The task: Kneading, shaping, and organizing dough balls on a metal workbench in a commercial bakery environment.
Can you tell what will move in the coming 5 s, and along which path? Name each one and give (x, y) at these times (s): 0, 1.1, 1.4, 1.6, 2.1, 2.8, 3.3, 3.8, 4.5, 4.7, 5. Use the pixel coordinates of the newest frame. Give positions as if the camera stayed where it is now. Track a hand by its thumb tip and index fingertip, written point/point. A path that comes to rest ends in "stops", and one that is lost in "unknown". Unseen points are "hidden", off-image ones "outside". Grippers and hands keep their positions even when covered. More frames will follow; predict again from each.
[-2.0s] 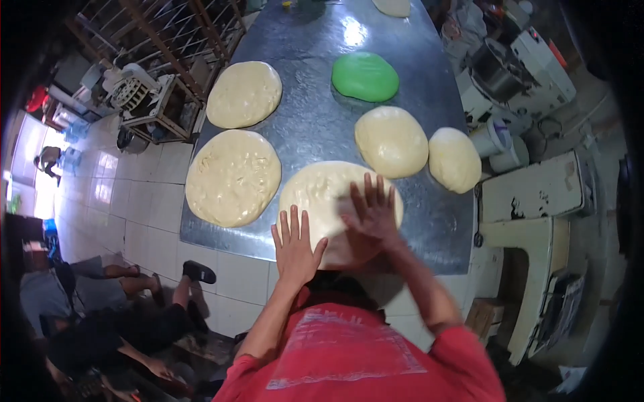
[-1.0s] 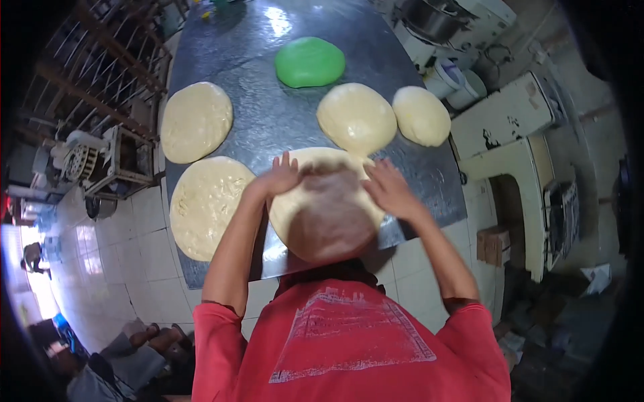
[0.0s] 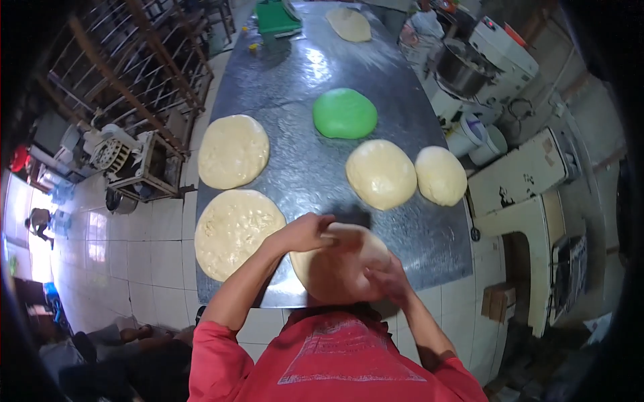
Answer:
pale dough round: (342, 263) (270, 91) stops
pale dough round: (381, 174) (381, 174) (381, 174) (384, 173) (380, 175) (395, 208) (358, 242) stops
left hand: (329, 246)/(322, 235) (234, 144)/(230, 134) (290, 205)/(292, 200) (313, 229)/(318, 222) (351, 207)/(350, 202) (380, 221)/(374, 201) (335, 254)/(323, 239) (320, 248)/(312, 240) (316, 250)/(311, 243) stops
right hand: (369, 276)/(371, 252) (359, 154)/(356, 142) (397, 144)/(408, 129) (367, 159)/(374, 147) (398, 144)/(402, 135) (426, 213)/(412, 186) (402, 230)/(411, 205) (368, 167)/(385, 149) (375, 173)/(374, 153) (382, 165)/(380, 147) (384, 168)/(377, 162)

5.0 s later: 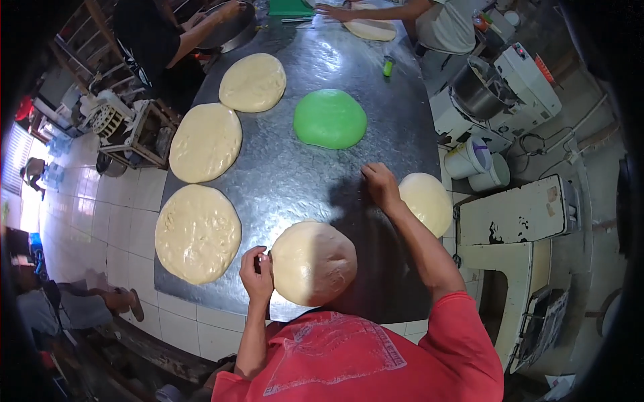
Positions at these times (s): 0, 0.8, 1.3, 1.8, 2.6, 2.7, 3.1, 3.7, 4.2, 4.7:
pale dough round: (313, 263) (318, 279) (320, 271) (327, 261) (330, 243) (324, 245) (330, 243) (322, 234) (329, 230) (329, 235)
left hand: (264, 260)/(263, 252) (312, 283)/(311, 266) (303, 271)/(300, 249) (302, 252)/(296, 231) (340, 215)/(338, 192) (324, 209)/(325, 196) (311, 239)/(292, 211) (311, 189)/(322, 191) (334, 249)/(318, 216) (333, 296)/(331, 268)
right hand: (365, 185)/(358, 176) (329, 251)/(326, 249) (333, 277)/(337, 248) (355, 270)/(362, 243) (370, 217)/(349, 192) (334, 219)/(334, 197) (346, 227)/(353, 200) (320, 223)/(319, 193) (338, 266)/(348, 242) (329, 276)/(337, 253)

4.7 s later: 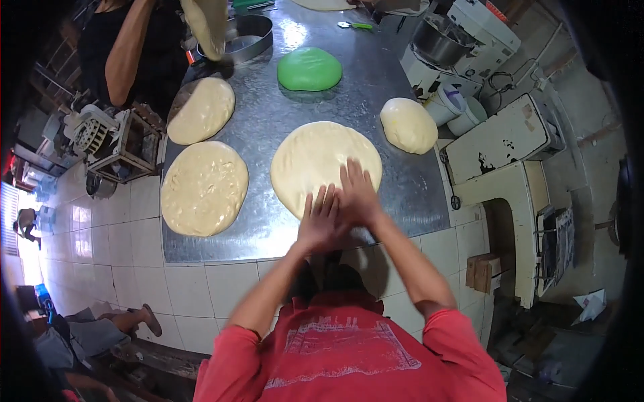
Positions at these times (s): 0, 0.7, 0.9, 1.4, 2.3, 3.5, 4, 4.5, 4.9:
pale dough round: (326, 171) (325, 185) (322, 184) (327, 181) (317, 142) (277, 152) (287, 142) (285, 144) (298, 127)
left hand: (345, 223)/(336, 192) (318, 188)/(289, 168) (308, 178)/(281, 169) (296, 136)/(286, 135) (277, 128)/(260, 127) (265, 227)/(256, 221) (266, 256)/(251, 252) (291, 220)/(280, 213) (317, 152)/(304, 130)
right hand: (336, 205)/(338, 184) (345, 166)/(353, 141) (351, 155)/(349, 133) (346, 137)/(345, 121) (358, 101)/(357, 86) (263, 121)/(262, 109) (258, 125)/(252, 113) (318, 142)/(309, 126) (381, 126)/(382, 112)

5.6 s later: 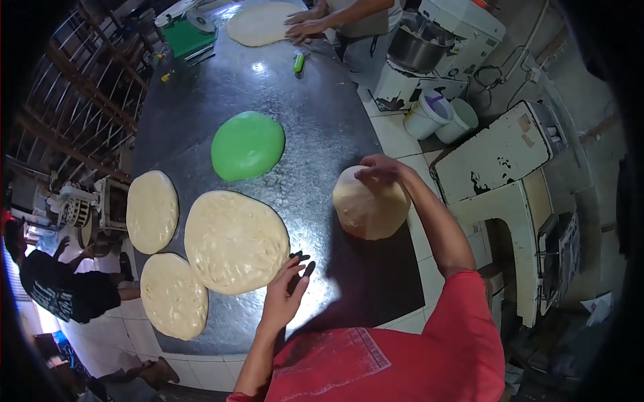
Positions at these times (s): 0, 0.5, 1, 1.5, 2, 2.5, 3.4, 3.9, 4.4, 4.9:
smaller pale dough round: (370, 202) (374, 246) (376, 211) (352, 313) (335, 300) (337, 286) (336, 278) (337, 279) (338, 278) (341, 284)
left hand: (306, 281)/(305, 268) (342, 274)/(333, 246) (359, 191)/(346, 190) (328, 329)/(324, 297) (353, 307)/(346, 277) (365, 286)/(370, 255) (342, 269)/(315, 244) (344, 298)/(326, 273) (354, 336)/(344, 308) (332, 327)/(301, 306)
right hand: (363, 175)/(366, 172) (387, 277)/(383, 258) (401, 223)/(414, 216) (403, 323)/(394, 288) (329, 317)/(332, 283) (323, 293)/(309, 272) (333, 270)/(328, 237) (349, 296)/(357, 267) (351, 332)/(354, 306) (347, 300)/(367, 275)

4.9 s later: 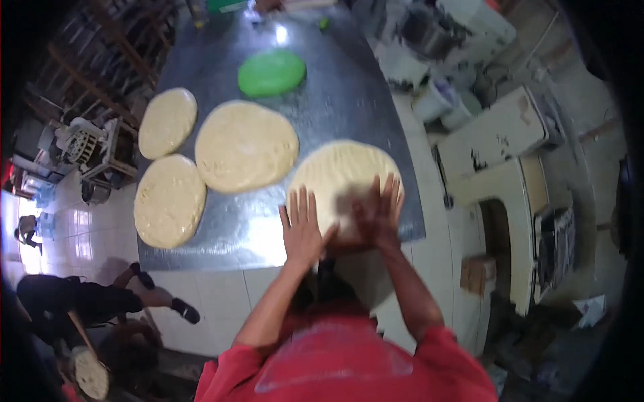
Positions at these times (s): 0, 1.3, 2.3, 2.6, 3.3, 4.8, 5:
smaller pale dough round: (345, 193) (339, 204) (209, 51) (196, 67) (196, 67) hidden hidden
left hand: (334, 229)/(307, 202) (329, 178)/(318, 165) (170, 70)/(162, 63) (173, 127)/(170, 122) (193, 277)/(191, 272) (137, 323)/(138, 321) (166, 348)/(169, 345)
right hand: (351, 205)/(371, 179) (370, 188)/(366, 179) (224, 40)/(223, 30) (257, 91)/(255, 86) (238, 179)/(230, 168) (142, 269)/(139, 271) (145, 278)/(142, 281)

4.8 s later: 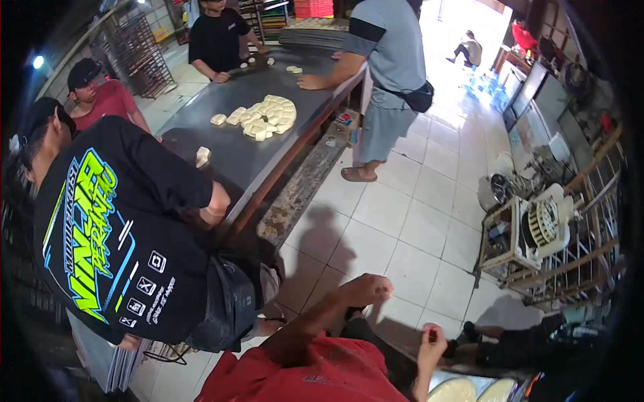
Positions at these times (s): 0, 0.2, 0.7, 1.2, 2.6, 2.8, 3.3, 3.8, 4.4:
large bunch of cut dough pieces: (270, 125) (270, 125) (270, 125) (276, 140) (273, 159) (258, 136) (156, 183) (168, 191) (168, 191)
small bunch of cut dough pieces: (203, 157) (203, 157) (203, 157) (203, 157) (242, 161) (220, 147) (133, 205) (152, 236) (152, 236)
slab of cut dough pieces: (260, 109) (260, 109) (260, 109) (260, 109) (260, 109) (260, 109) (260, 109) (260, 109) (249, 127)
left hand: (388, 296)/(388, 292) (342, 278)/(342, 277) (293, 308)/(294, 311) (278, 195)/(274, 190) (247, 172)/(235, 169) (224, 154)/(209, 153) (133, 201)/(123, 206) (195, 202)/(190, 204) (249, 154)/(236, 157)
right hand: (426, 333)/(427, 328) (417, 313)/(416, 309) (361, 204)/(360, 199) (280, 173)/(275, 160) (279, 145)/(271, 146) (260, 124)/(254, 123) (153, 165)/(143, 167) (229, 135)/(225, 130) (264, 145)/(270, 135)

